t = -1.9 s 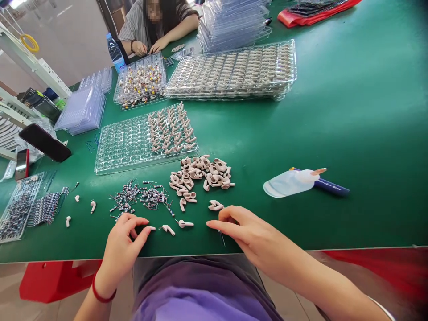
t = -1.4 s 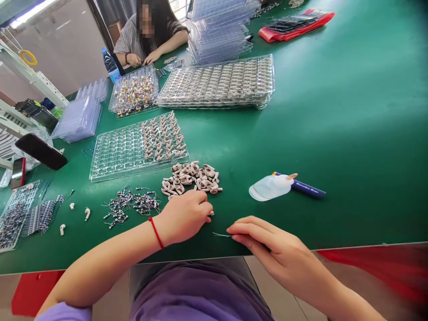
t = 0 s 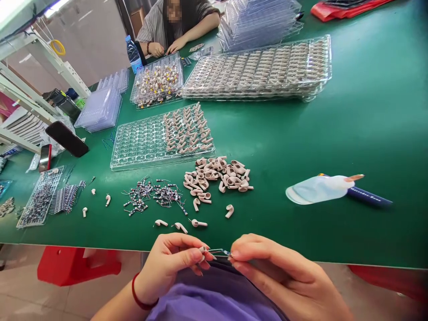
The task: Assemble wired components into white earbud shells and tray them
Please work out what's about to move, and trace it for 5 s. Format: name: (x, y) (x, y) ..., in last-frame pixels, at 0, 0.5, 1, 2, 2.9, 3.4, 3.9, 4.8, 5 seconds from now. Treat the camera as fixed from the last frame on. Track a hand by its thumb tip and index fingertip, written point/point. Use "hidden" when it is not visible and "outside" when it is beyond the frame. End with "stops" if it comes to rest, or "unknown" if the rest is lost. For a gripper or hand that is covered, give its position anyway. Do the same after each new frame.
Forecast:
white earbud shell: (202, 252) (204, 255) (208, 256) (211, 261) (216, 267) (219, 267) (217, 263) (222, 270) (219, 265)
small wired component: (224, 252) (226, 252) (226, 257) (221, 260) (227, 264) (227, 264) (224, 257) hidden hidden
left hand: (204, 252)/(206, 251) (207, 256)/(209, 254) (210, 258)/(210, 255) (213, 265)/(213, 260) (214, 266)/(215, 264) (220, 267)/(219, 267) (215, 257)/(220, 267) (230, 274)/(221, 275) (223, 264)/(219, 265)
right hand: (237, 264)/(236, 266) (240, 262)/(239, 265) (240, 266)/(234, 270) (236, 265)/(227, 269) (237, 265)/(230, 269) (228, 265)/(225, 266) (225, 257)/(219, 267) (233, 268)/(213, 266) (234, 258)/(216, 252)

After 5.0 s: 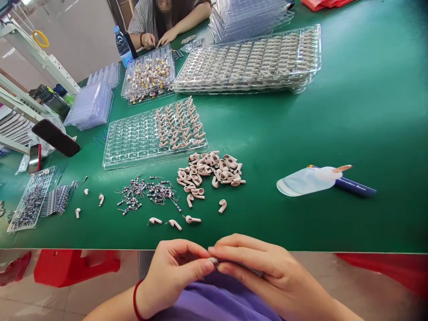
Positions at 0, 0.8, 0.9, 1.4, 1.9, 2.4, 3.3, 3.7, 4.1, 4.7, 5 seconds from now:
white earbud shell: (212, 261) (190, 228) stops
white earbud shell: (223, 206) (223, 206) (223, 206) (223, 206) (223, 206) (223, 206) (214, 214) (194, 242) (199, 249) (200, 247) (206, 251)
small wired component: hidden (174, 202) (174, 201) (177, 202) (187, 222) (221, 254) (254, 238) (223, 245) (221, 243) (222, 247) (221, 248)
left hand: (215, 261)/(212, 261) (164, 208)/(169, 201) (165, 206)/(170, 200) (162, 197)/(168, 193) (186, 225)/(186, 220) (226, 263)/(223, 257) (216, 227)/(218, 228) (207, 262)/(193, 240) (209, 268)/(196, 247) (211, 265)/(197, 244) (215, 271)/(204, 248)
right hand: (226, 255)/(208, 249) (181, 205)/(185, 211) (179, 206)/(184, 207) (186, 202)/(188, 209) (194, 222)/(189, 228) (223, 255)/(220, 262) (271, 242)/(271, 247) (242, 250)/(238, 255) (240, 252)/(233, 256) (243, 255)/(231, 258) (241, 253)/(229, 257)

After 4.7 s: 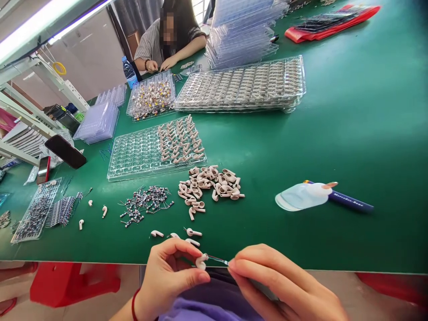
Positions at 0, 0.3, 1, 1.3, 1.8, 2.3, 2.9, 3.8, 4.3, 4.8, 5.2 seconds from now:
white earbud shell: (201, 261) (208, 266) (218, 271) (216, 274) (220, 278) (222, 279) (219, 230) stops
white earbud shell: (191, 213) (191, 213) (191, 213) (191, 213) (191, 213) (191, 213) hidden hidden hidden (188, 211) (187, 227)
small wired component: (223, 261) (222, 262) (226, 270) (226, 274) hidden hidden hidden hidden hidden hidden hidden
small wired component: hidden hidden hidden hidden hidden hidden hidden (193, 214) (201, 209) (217, 220) (208, 236)
left hand: (212, 281)/(199, 258) (217, 287)/(206, 262) (216, 274)/(215, 269) (219, 277)/(214, 277) (224, 280)/(216, 283) (225, 284)/(220, 286) (214, 228)/(213, 227) (190, 215)/(196, 215) (191, 210)/(193, 215) (187, 213)/(194, 213) (189, 235)/(188, 233)
right hand: (244, 271)/(232, 272) (242, 269)/(229, 271) (232, 269)/(229, 276) (229, 276)/(225, 277) (228, 278)/(226, 284) (230, 281)/(226, 289) (199, 201)/(186, 202) (201, 214)/(196, 215) (213, 209)/(210, 220) (232, 223)/(224, 225) (225, 240)/(219, 243)

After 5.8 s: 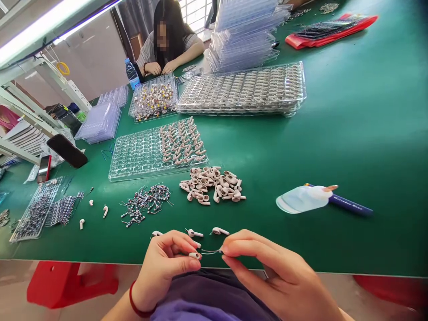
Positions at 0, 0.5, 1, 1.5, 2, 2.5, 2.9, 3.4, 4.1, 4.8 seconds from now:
white earbud shell: (195, 256) (197, 259) (197, 258) (198, 259) (207, 261) (209, 262) (210, 264) (212, 263) (211, 278) (210, 280)
small wired component: (216, 251) (217, 256) (219, 257) (218, 259) (217, 259) (219, 258) (219, 261) (219, 260) (219, 265) (217, 266)
left hand: (204, 268)/(193, 256) (206, 271)/(198, 260) (206, 271)/(198, 260) (206, 271)/(196, 260) (212, 272)/(208, 263) (212, 274)/(210, 264) (215, 276)/(211, 268) (212, 267)/(217, 270) (214, 265)/(214, 277) (216, 268)/(213, 278)
right hand: (232, 255)/(228, 259) (234, 259)/(228, 265) (234, 260)/(229, 267) (235, 262)/(227, 267) (228, 259)/(222, 266) (228, 258)/(224, 267) (229, 262)/(225, 271) (226, 258)/(226, 270) (225, 261)/(224, 272) (220, 262)/(221, 275)

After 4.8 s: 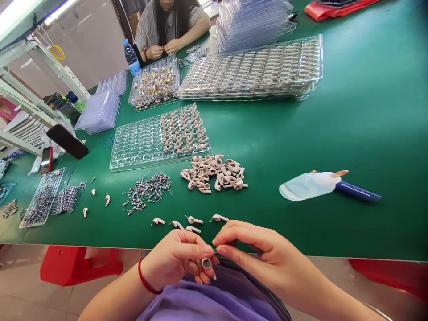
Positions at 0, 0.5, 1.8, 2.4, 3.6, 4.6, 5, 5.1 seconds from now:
white earbud shell: (207, 261) (207, 263) (212, 262) hidden hidden hidden (172, 218) (172, 218)
white earbud shell: hidden hidden hidden hidden (178, 197) (186, 236) (197, 242) (197, 242)
small wired component: hidden hidden hidden hidden (215, 206) (217, 240) stops
left hand: (213, 251)/(210, 260) (213, 253)/(212, 261) (223, 271)/(216, 268) (181, 219)/(182, 220) (183, 202)/(188, 201) (195, 238)/(193, 235) (198, 242)/(198, 234) (200, 243)/(200, 237)
right hand: (217, 245)/(218, 257) (219, 249)/(212, 249) (216, 260)/(211, 267) (184, 188)/(176, 191) (220, 214)/(220, 210) (223, 243)/(227, 247) (229, 246)/(227, 246) (229, 244)/(227, 245)

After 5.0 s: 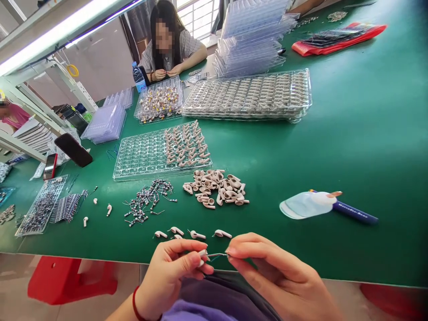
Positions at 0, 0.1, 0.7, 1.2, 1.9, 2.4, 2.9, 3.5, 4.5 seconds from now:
white earbud shell: (202, 257) (202, 257) (206, 263) (209, 268) (217, 273) (217, 277) (216, 278) (215, 274) hidden
small wired component: (223, 254) (224, 253) (223, 258) (220, 265) (223, 271) hidden hidden hidden hidden
left hand: (204, 257)/(203, 249) (206, 258)/(205, 252) (204, 261)/(206, 263) (209, 268)/(209, 268) (219, 278)/(215, 273) (220, 283)/(214, 279) (222, 285)/(212, 280) (220, 280)/(215, 277) (184, 216)/(188, 219)
right hand: (235, 262)/(233, 263) (235, 261)/(232, 262) (235, 265)/(233, 266) (235, 268)/(227, 271) (228, 271)/(217, 267) (223, 276)/(215, 281) (221, 277)/(213, 281) (223, 272)/(215, 278) (168, 200)/(167, 195)

